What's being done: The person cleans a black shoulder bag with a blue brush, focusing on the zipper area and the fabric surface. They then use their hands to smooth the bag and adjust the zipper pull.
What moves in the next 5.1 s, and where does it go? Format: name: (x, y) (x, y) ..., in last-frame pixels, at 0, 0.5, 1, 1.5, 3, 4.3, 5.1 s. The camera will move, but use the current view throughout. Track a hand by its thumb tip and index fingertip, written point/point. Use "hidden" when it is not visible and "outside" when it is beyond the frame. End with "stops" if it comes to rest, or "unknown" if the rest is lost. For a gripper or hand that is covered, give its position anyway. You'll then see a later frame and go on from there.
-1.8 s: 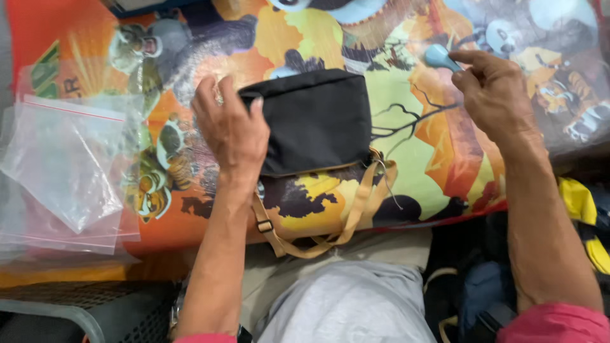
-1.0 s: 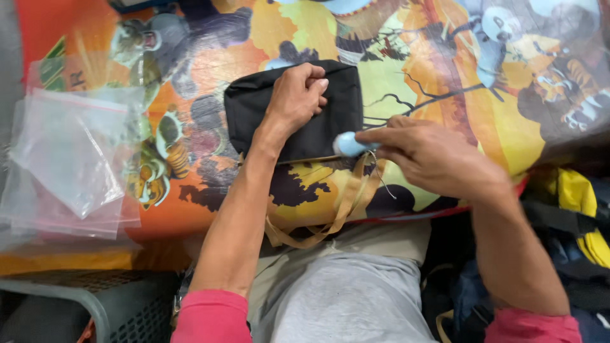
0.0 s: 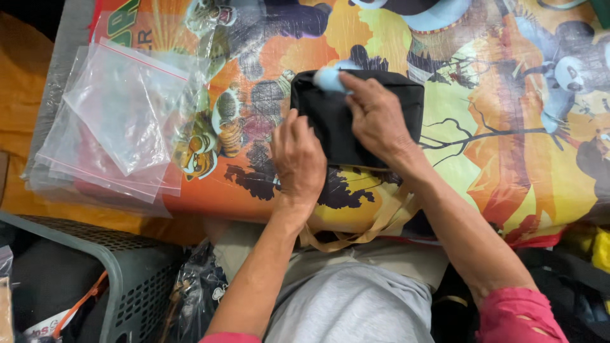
black shoulder bag with tan strap: (355, 119) (357, 126) (357, 130) (354, 121) (359, 109) (363, 100) (360, 102)
light blue brush: (334, 81) (296, 77) (304, 80) (312, 108) (312, 142) (362, 146) (479, 122)
left hand: (306, 128)/(305, 117) (303, 135)/(307, 121) (345, 144)/(269, 114) (252, 119)/(265, 87) (295, 139)/(302, 138) (301, 140)/(305, 136) (415, 139)/(418, 115)
right hand: (349, 100)/(342, 76) (316, 85)/(301, 68) (324, 92)/(308, 72) (329, 117)/(316, 102) (334, 152)/(316, 138) (382, 161)/(369, 145) (489, 139)/(492, 120)

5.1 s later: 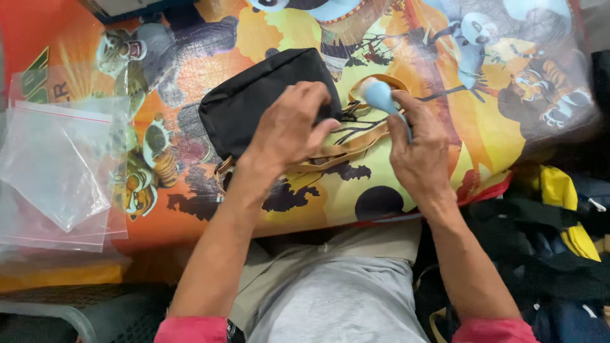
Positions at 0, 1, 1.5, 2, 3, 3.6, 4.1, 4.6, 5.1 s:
light blue brush: (381, 97) (379, 84) (345, 98) (343, 96) (340, 93) (338, 101) (311, 122) (267, 138) (352, 113)
left hand: (333, 126)/(327, 104) (327, 107)/(333, 95) (326, 107)/(331, 98) (324, 107)/(329, 95) (325, 103)/(330, 97) (317, 107)/(327, 106) (316, 105)/(329, 105) (322, 107)/(332, 103) (328, 104)/(332, 100)
right hand: (393, 112)/(392, 92) (359, 104)/(372, 97) (344, 114)/(343, 110) outside (354, 102)/(346, 94) (352, 111)/(346, 102) (324, 132)/(318, 127) (280, 146)/(271, 139) (359, 129)/(356, 113)

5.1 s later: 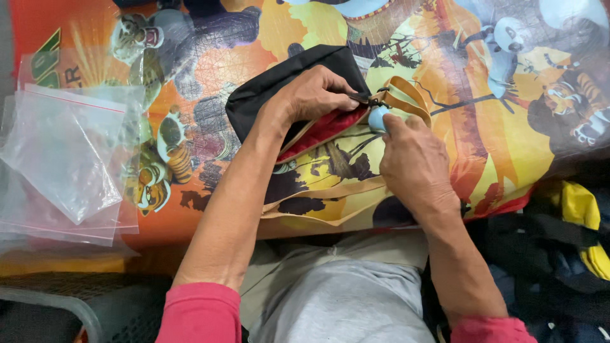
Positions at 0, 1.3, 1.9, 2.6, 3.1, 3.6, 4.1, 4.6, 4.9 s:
black shoulder bag with tan strap: (297, 103) (303, 104) (301, 105) (285, 112) (299, 102) (304, 97) stops
light blue brush: (379, 119) (319, 199) (336, 158) (304, 152) (275, 168) (277, 203) (302, 122) (309, 125) (307, 132)
left hand: (355, 108)/(359, 104) (370, 81)/(361, 97) (355, 93)/(360, 93) (268, 187)/(255, 159) (268, 175)/(268, 157) (260, 177)/(265, 152) (280, 181)/(275, 160) (293, 174)/(284, 171) (291, 164)/(289, 162)
right hand: (387, 137)/(384, 119) (338, 193)/(325, 190) (357, 171)/(344, 152) (323, 164)/(311, 149) (298, 186)/(281, 166) (299, 208)/(281, 199) (319, 140)/(312, 112) (326, 138)/(321, 119) (326, 142)/(315, 125)

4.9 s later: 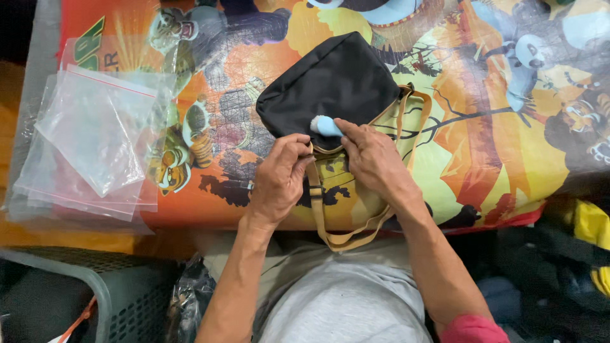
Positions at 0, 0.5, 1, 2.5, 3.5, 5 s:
black shoulder bag with tan strap: (328, 91) (334, 90) (332, 93) (336, 88) (337, 79) (339, 73)
light blue brush: (328, 127) (323, 146) (313, 162) (325, 156) (318, 179) (315, 176)
left hand: (312, 155)/(310, 152) (309, 160)/(287, 131) (309, 162)/(284, 119) (308, 157)/(304, 144) (298, 138)/(290, 130) (301, 171)/(306, 155)
right hand: (346, 138)/(337, 122) (356, 137)/(324, 140) (343, 174)/(318, 157) (351, 168)/(335, 156) (341, 184)/(326, 173) (343, 190)/(320, 178)

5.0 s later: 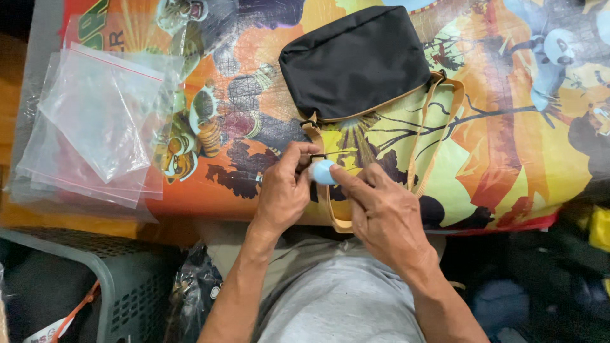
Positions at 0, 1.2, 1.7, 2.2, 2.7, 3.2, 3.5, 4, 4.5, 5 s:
black shoulder bag with tan strap: (356, 65) (347, 75) (344, 75) (344, 79) (354, 76) (353, 74) (349, 73) (350, 73) (352, 73) (357, 79)
light blue brush: (325, 172) (425, 97) (434, 116) (421, 101) (429, 107) (417, 130) (424, 136) (412, 136) (420, 139) (427, 128)
left hand: (310, 167)/(316, 151) (399, 128)/(406, 115) (407, 124)/(404, 115) (414, 135)/(406, 120) (383, 132)/(393, 123) (392, 129)/(399, 121) (387, 127)/(392, 121) (392, 131)/(396, 127) (388, 131)/(391, 121) (391, 134)/(412, 123)
right hand: (354, 188)/(331, 175) (416, 113)/(427, 122) (433, 130)/(431, 127) (420, 125)/(416, 112) (443, 122)/(440, 104) (427, 136)/(418, 118) (442, 146)/(429, 131) (424, 147)/(410, 132) (430, 149)/(429, 132) (396, 153)/(435, 128)

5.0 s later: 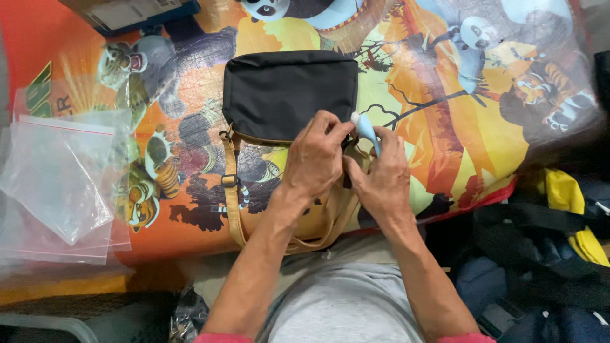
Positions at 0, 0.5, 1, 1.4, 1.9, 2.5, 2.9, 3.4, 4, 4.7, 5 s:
black shoulder bag with tan strap: (291, 97) (292, 97) (291, 96) (290, 97) (290, 100) (289, 103) (300, 97) (286, 108) (280, 117) (286, 113) (288, 112)
light blue brush: (366, 129) (397, 114) (363, 130) (357, 127) (374, 106) (378, 40) (380, 37) (392, 27) (235, 86) (252, 90) (250, 90)
left hand: (335, 141)/(351, 127) (369, 129)/(354, 128) (349, 132)/(348, 128) (341, 137)/(349, 128) (350, 136)/(355, 133) (360, 122)/(349, 105) (361, 107)/(364, 87) (225, 134)/(222, 127) (252, 143)/(224, 128) (234, 88)/(224, 84) (220, 82)/(219, 76)
right hand: (345, 158)/(373, 128) (387, 130)/(408, 116) (371, 141)/(369, 131) (369, 136)/(361, 135) (390, 116)/(383, 107) (390, 48)/(387, 38) (393, 44)/(394, 32) (405, 41)/(408, 24) (258, 92)/(232, 78) (265, 96)/(251, 86) (266, 94)/(249, 85)

